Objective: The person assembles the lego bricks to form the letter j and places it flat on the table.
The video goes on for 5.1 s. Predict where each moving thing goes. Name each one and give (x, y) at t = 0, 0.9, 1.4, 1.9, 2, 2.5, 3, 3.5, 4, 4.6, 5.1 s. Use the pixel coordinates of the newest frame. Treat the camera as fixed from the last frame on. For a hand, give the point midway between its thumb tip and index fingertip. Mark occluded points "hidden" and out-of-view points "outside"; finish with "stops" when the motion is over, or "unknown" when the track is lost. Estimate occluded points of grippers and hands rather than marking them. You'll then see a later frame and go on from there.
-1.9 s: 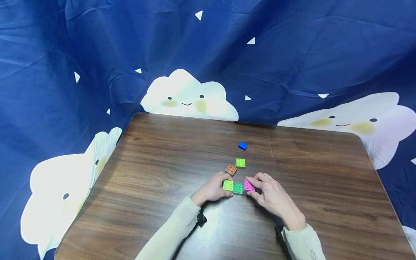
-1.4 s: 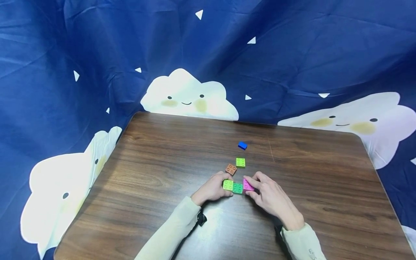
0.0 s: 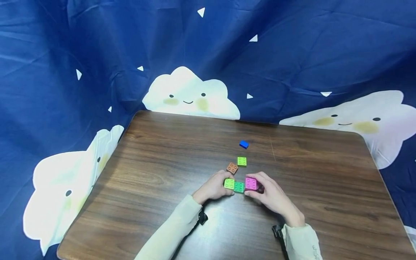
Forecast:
lime green square lego brick: (242, 161) (242, 161) (242, 161) (244, 163) (245, 163) (247, 165) (248, 165) (252, 164) (255, 164) (255, 162) (254, 168)
right hand: (251, 183) (253, 164) (247, 161) (249, 163) (250, 164) (252, 166) (252, 166) (257, 165) (260, 165) (259, 163) (258, 168)

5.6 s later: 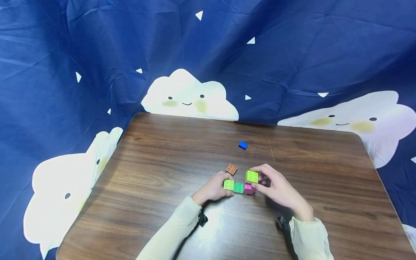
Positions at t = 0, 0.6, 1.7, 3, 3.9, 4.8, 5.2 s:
right hand: (256, 178) (254, 182) (254, 180) (253, 181) (252, 182) (251, 188) (250, 188)

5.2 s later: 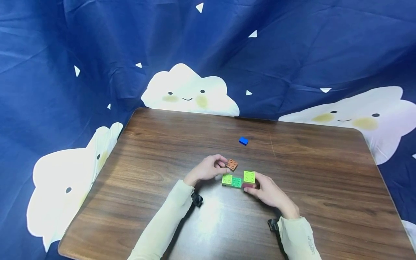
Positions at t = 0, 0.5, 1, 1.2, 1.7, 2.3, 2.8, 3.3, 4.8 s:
orange-brown square lego brick: (232, 165) (232, 165) (232, 165) (231, 166) (229, 163) (227, 157) (231, 156) (239, 161) (247, 169)
left hand: (233, 167) (235, 163) (235, 166) (234, 166) (232, 164) (231, 159) (235, 157) (244, 161) (253, 169)

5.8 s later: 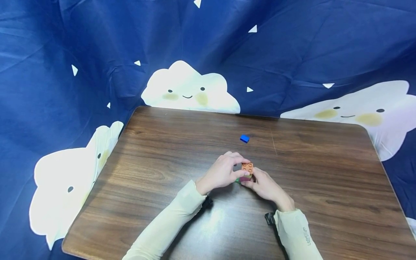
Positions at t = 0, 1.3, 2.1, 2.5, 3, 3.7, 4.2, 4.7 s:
pink square lego brick: hidden hidden hidden hidden (246, 179) (247, 177) (249, 171) (249, 165)
lime green square lego brick: hidden hidden hidden hidden (246, 176) (248, 174) (251, 167) (249, 159)
orange-brown square lego brick: (248, 169) (247, 169) (247, 169) (247, 168) (247, 168) (249, 167) (251, 159) (250, 152)
left hand: (254, 168) (254, 168) (254, 169) (247, 168) (232, 175) (233, 174) stops
right hand: (248, 178) (247, 177) (247, 179) (247, 178) (248, 178) (251, 176) (254, 173) (254, 170)

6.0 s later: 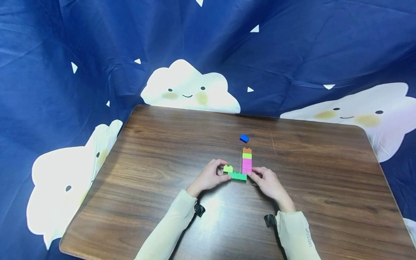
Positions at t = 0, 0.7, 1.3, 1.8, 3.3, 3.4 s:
right hand: (255, 170) (254, 171) (260, 159) (260, 145) (252, 138) (252, 138)

